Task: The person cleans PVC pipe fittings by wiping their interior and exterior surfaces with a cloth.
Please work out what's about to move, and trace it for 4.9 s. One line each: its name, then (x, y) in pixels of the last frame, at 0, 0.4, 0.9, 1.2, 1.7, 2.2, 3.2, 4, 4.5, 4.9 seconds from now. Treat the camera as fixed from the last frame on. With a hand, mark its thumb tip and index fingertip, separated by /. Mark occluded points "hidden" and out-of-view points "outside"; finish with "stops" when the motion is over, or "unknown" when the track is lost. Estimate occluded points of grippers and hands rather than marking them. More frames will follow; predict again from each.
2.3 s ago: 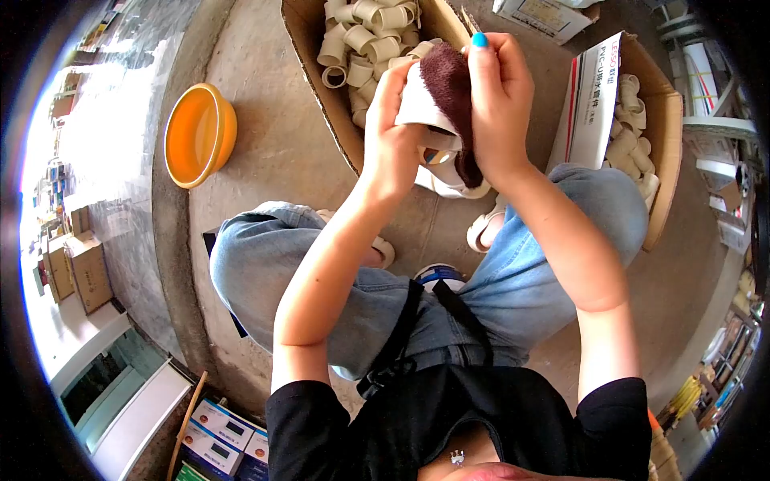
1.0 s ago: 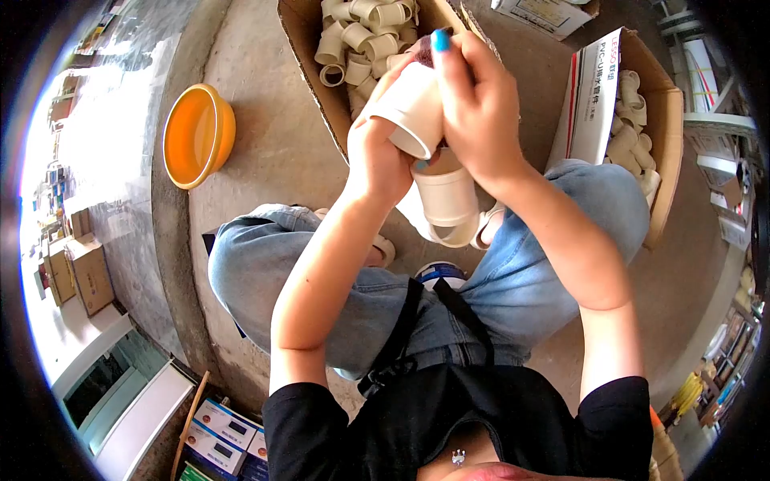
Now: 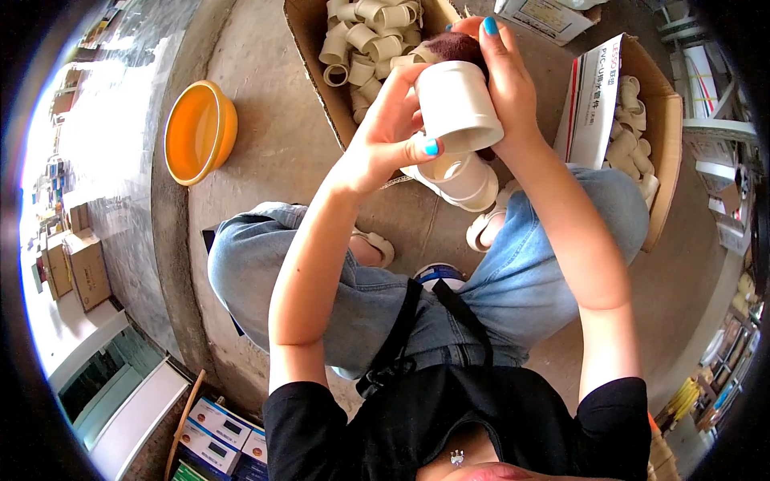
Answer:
bunch of white PVC pipe fittings: (457, 135) (414, 141) (416, 136) (437, 112) (445, 104) (431, 96) (409, 104) (427, 109) (421, 105) (429, 115)
dark brown cloth: (455, 49) (431, 107) (369, 68) (315, 76) (403, 96) (386, 99) (372, 121) (367, 75) (394, 168) (381, 81)
left hand: (444, 147)/(440, 70) (372, 99)/(410, 74) (364, 78)/(351, 68) (268, 65)/(275, 51) (431, 125)/(418, 102) (419, 113)/(417, 111) (414, 143)/(415, 113) (393, 136)/(402, 114) (417, 128)/(412, 102) (387, 136)/(404, 114)
right hand: (492, 25)/(458, 24) (456, 106)/(402, 74) (446, 130)/(415, 75) (461, 94)/(449, 32) (458, 47)/(432, 66) (427, 119)/(421, 52) (427, 123)/(418, 58) (430, 126)/(417, 62) (431, 114)/(421, 56) (428, 136)/(425, 72)

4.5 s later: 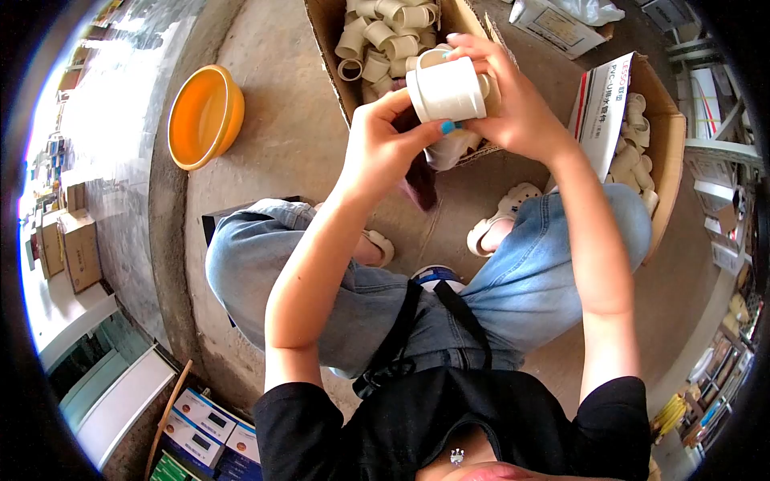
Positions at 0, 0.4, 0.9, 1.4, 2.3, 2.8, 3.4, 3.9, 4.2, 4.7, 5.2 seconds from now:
bunch of white PVC pipe fittings: (449, 102) (456, 112) (453, 114) (449, 97) (448, 104) (456, 98) (446, 104) (443, 106) (436, 108) (431, 110) (451, 100)
dark brown cloth: (416, 162) (412, 75) (417, 165) (402, 120) (355, 98) (393, 98) (398, 156) (400, 149) (421, 112) (428, 115) (402, 162)
left hand: (443, 125)/(439, 98) (412, 130)/(432, 109) (446, 135)/(442, 105) (422, 123)/(429, 98) (354, 88)/(354, 56) (442, 151)/(417, 66) (394, 100)/(423, 89) (348, 69)/(402, 62) (332, 70)/(399, 53) (328, 76)/(383, 57) (343, 55)/(419, 64)
right hand: (458, 113)/(453, 55) (454, 133)/(456, 71) (463, 110)/(453, 69) (463, 124)/(459, 70) (479, 109)/(466, 38) (503, 67)/(476, 35) (505, 47)/(474, 47) (498, 48)/(475, 36) (482, 54)/(472, 44) (479, 59)/(482, 39) (538, 41)/(511, 34)

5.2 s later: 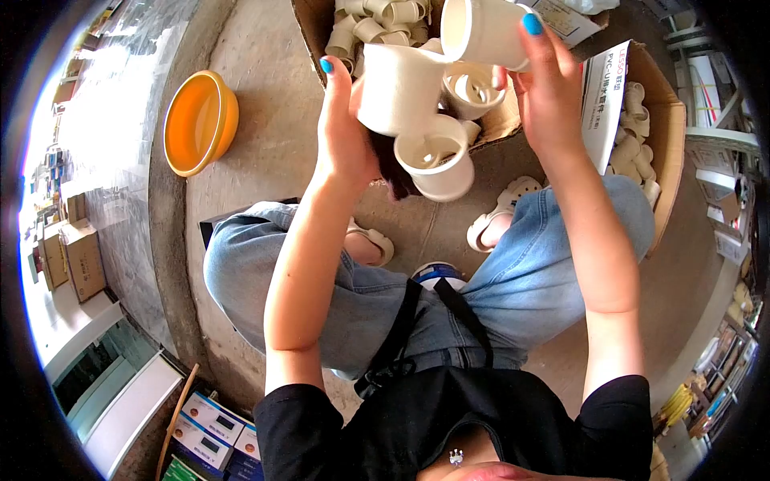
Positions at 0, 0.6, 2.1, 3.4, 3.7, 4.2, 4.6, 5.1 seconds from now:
bunch of white PVC pipe fittings: (438, 96) (434, 98) (452, 91) (482, 105) (494, 139) (472, 131) (460, 117) (456, 108)
dark brown cloth: (390, 164) (386, 106) (411, 162) (435, 88) (451, 99) (432, 106) (435, 112) (430, 107)
left hand: (321, 57)/(404, 61) (422, 115)/(408, 55) (431, 156)/(427, 105) (432, 143)/(464, 106) (442, 142)/(461, 83) (421, 119)/(434, 77) (423, 125)/(432, 72) (415, 116)/(424, 75)
right hand: (527, 30)/(499, 25) (474, 43)/(457, 32) (446, 124)/(440, 80) (499, 33)/(454, 51) (475, 51)/(437, 72) (438, 136)/(430, 90) (444, 138)/(449, 60) (450, 135)/(451, 72)

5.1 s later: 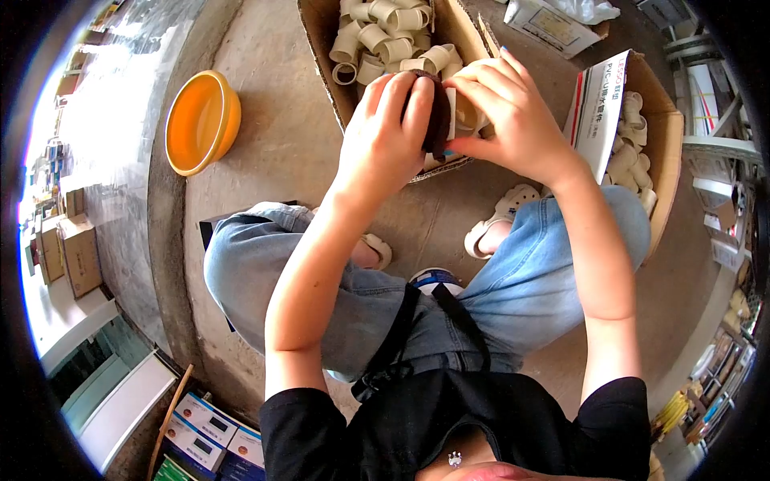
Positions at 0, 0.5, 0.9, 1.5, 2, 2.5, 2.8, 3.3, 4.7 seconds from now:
bunch of white PVC pipe fittings: (460, 115) (452, 116) (447, 90) (462, 78) (447, 73) (435, 73) (445, 85) (449, 64) (474, 90)
dark brown cloth: (434, 113) (424, 123) (422, 57) (445, 100) (409, 107) (405, 92) (420, 125) (426, 88) (427, 122)
left hand: (419, 122)/(429, 82) (417, 139)/(416, 87) (398, 74)/(409, 5) (420, 112)/(436, 61) (410, 131)/(408, 75) (396, 133)/(418, 69) (426, 147)/(420, 83) (419, 111)/(441, 73) (445, 147)/(439, 93)
right hand: (453, 141)/(455, 80) (448, 142)/(436, 87) (452, 88)/(434, 9) (467, 122)/(453, 59) (450, 107)/(433, 79) (451, 131)/(436, 67) (457, 115)/(435, 91) (467, 85)/(466, 93) (478, 126)/(474, 115)

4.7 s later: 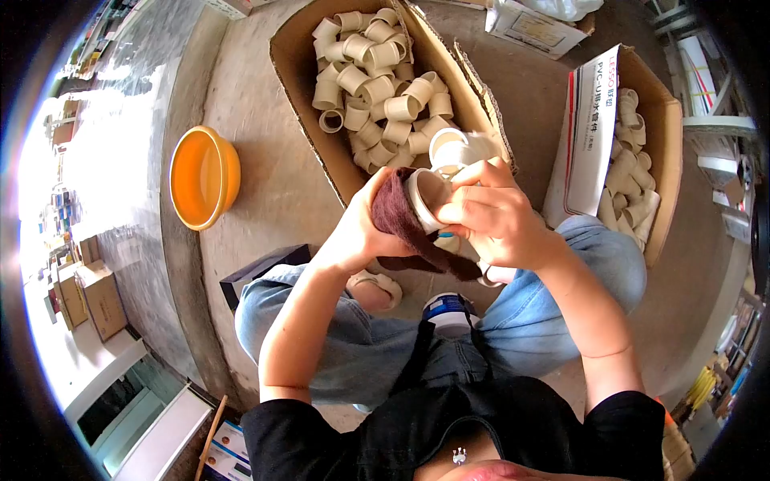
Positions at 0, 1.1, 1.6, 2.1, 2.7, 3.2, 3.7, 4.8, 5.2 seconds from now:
bunch of white PVC pipe fittings: (445, 180) (430, 164) (431, 177) (425, 174) (402, 164) (365, 195) (388, 188) (375, 233) (365, 209)
dark brown cloth: (403, 219) (401, 211) (413, 219) (396, 236) (387, 315) (377, 258) (379, 253) (334, 205) (381, 199)
left hand: (422, 245)/(414, 180) (420, 232)/(391, 170) (429, 231)/(399, 176) (373, 184)/(386, 184) (386, 316)/(390, 303) (394, 224)/(323, 162) (408, 222)/(382, 168) (321, 177)/(358, 157) (378, 205)/(359, 185)
right hand: (451, 223)/(443, 220) (442, 215)/(438, 194) (450, 220)/(445, 204) (450, 239)/(439, 226) (435, 181)/(436, 171) (409, 225)/(402, 211) (395, 255)/(362, 230) (351, 239)/(342, 198) (378, 158)/(380, 172)

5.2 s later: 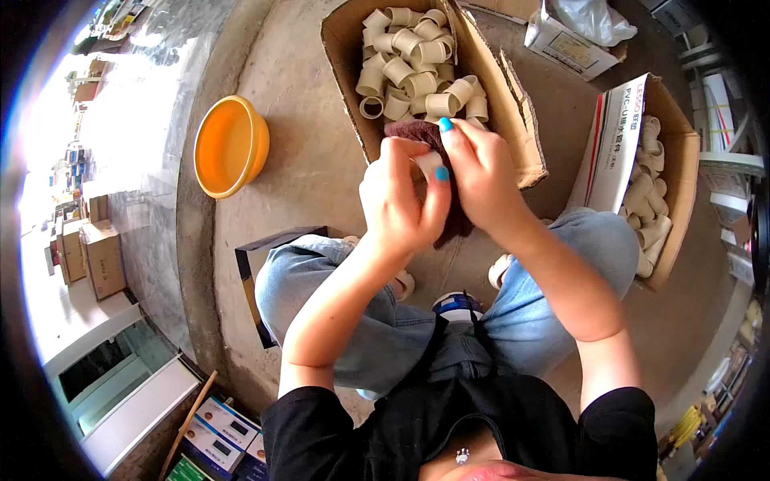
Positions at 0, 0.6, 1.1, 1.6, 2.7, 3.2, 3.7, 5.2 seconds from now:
bunch of white PVC pipe fittings: (425, 174) (437, 164) (458, 196) (476, 162) (459, 180) (455, 175) (460, 164) (447, 145)
dark brown cloth: (440, 168) (418, 142) (480, 223) (484, 137) (479, 153) (482, 194) (499, 167) (540, 146)
left hand: (438, 172)/(422, 152) (395, 129)/(422, 127) (470, 195)/(464, 164) (496, 219)/(453, 133) (479, 209)/(438, 143) (479, 191)/(429, 144) (476, 202)/(429, 119) (438, 162)/(397, 95)
right hand: (445, 129)/(441, 145) (432, 171)/(431, 135) (456, 146)/(451, 159) (503, 156)/(502, 133) (490, 136)/(482, 143) (482, 131)/(469, 138) (506, 116)/(494, 125) (537, 144)/(529, 103)

